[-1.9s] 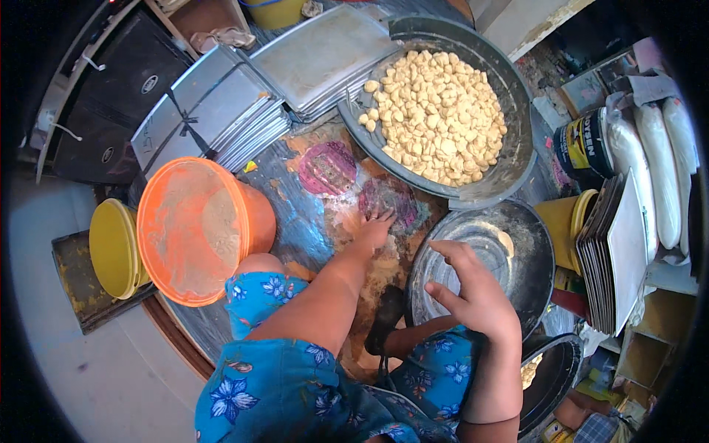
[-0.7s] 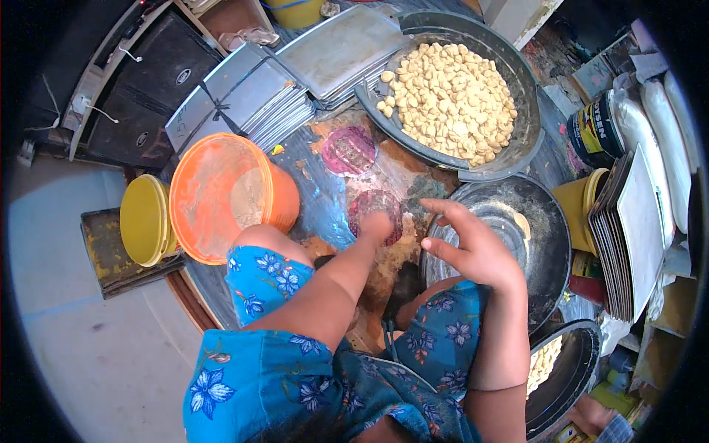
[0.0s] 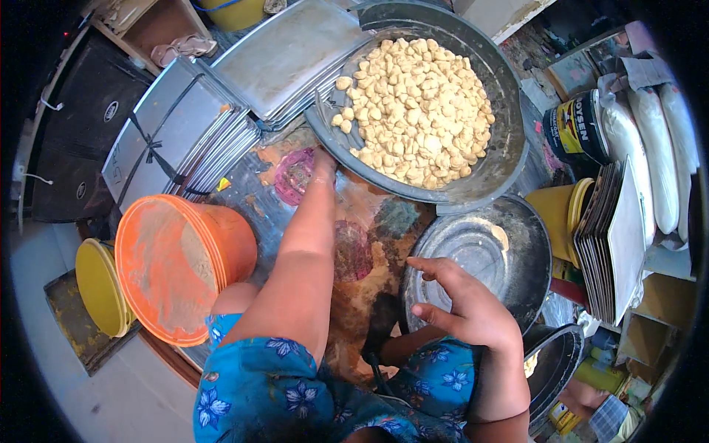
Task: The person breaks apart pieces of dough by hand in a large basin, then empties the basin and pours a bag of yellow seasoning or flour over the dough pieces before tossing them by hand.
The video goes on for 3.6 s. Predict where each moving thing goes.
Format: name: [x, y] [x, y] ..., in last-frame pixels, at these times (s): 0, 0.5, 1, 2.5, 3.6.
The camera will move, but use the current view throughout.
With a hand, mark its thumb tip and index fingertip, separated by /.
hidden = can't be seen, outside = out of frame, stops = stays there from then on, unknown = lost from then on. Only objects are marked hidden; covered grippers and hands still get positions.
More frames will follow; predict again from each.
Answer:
empty black plastic basin: [479, 267] [479, 267] [479, 267] [473, 262] [530, 326]
left hand: [334, 139]/[330, 135] [333, 149]/[332, 148] [283, 153]/[281, 148] [237, 287]/[245, 287] [242, 294]/[274, 259]
right hand: [420, 308]/[419, 258] [414, 309]/[412, 261] [384, 322]/[377, 270] [441, 345]/[441, 337] outside

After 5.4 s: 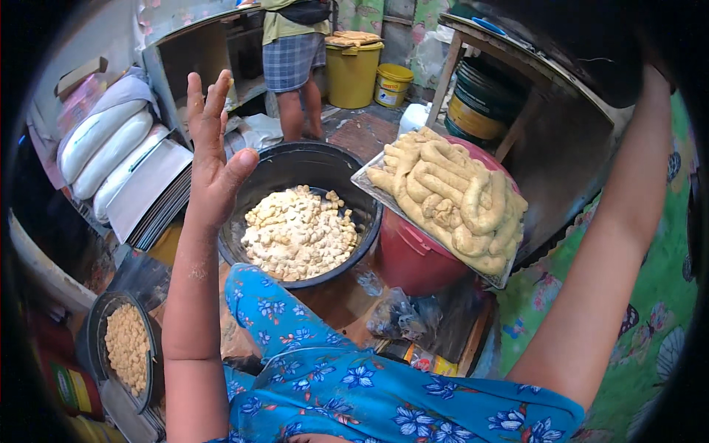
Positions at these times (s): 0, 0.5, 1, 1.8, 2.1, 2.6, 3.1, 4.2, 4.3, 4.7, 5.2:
cracked gray basin of dough pieces: [126, 348] [126, 348] [126, 348] [136, 357] [139, 349] [144, 341] [158, 332] [188, 319] stops
left hand: [257, 149]/[224, 70] [332, 153]/[319, 82] [174, 267]/[191, 248] [197, 389]/[197, 388] [182, 411]/[177, 412] [194, 429]/[195, 432] [196, 429]/[196, 434] outside [201, 436]/[204, 435] outside/[223, 436] outside

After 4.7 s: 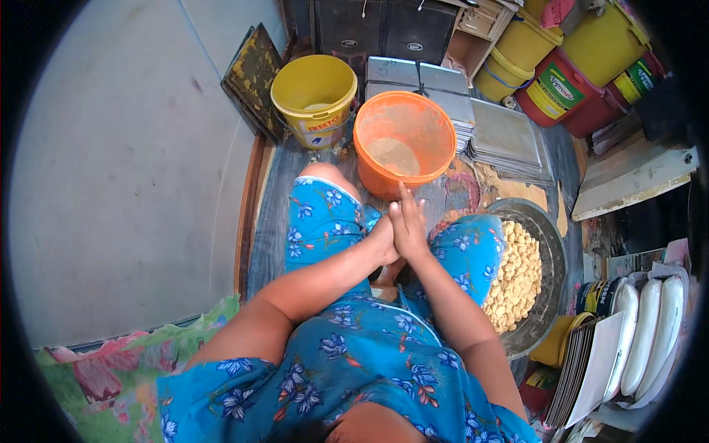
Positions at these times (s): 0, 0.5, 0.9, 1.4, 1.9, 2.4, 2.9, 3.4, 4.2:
black smartphone: hidden hidden [380, 225] [380, 225] [380, 225] [360, 224] [371, 231] [380, 190] [255, 272]
left hand: [403, 202]/[422, 203] [372, 195]/[383, 202] [414, 199]/[413, 208] [404, 206]/[403, 211] [369, 158]/[379, 169] [358, 245]/[349, 219] [365, 243]/[353, 227] [366, 206]/[363, 193] [252, 268]/[245, 261]
right hand: [394, 205]/[403, 184] [371, 208]/[379, 203] [414, 202]/[401, 201] [451, 185]/[467, 186] [390, 251]/[396, 228] [383, 272]/[380, 255] [378, 274]/[376, 258] [373, 268]/[368, 245] [387, 259]/[384, 242]

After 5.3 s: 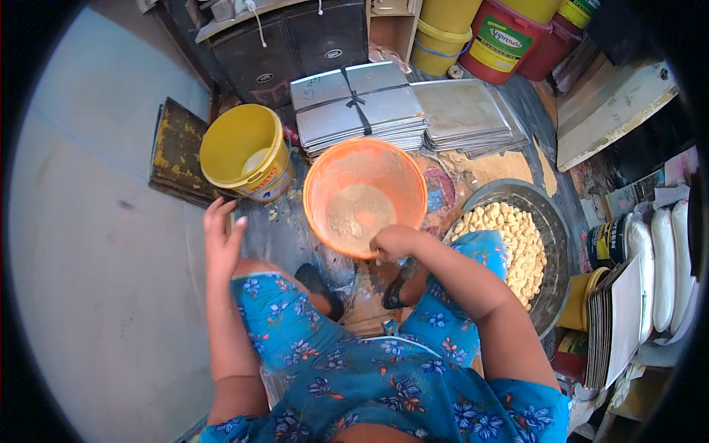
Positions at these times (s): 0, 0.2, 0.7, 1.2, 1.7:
orange bucket of brown powder: [364, 198] [369, 209] [370, 204] [370, 208] [373, 209]
loose metal baking trays: [460, 110] [460, 110] [460, 110] [459, 116] [479, 124]
left hand: [245, 221]/[233, 202] [319, 198]/[312, 170] [339, 207]/[331, 180] [337, 209]/[329, 182] [332, 226]/[326, 185]
right hand: [385, 245]/[380, 240] [409, 173]/[406, 169] [438, 145]/[432, 155] [440, 158]/[437, 158] [482, 157]/[481, 159]

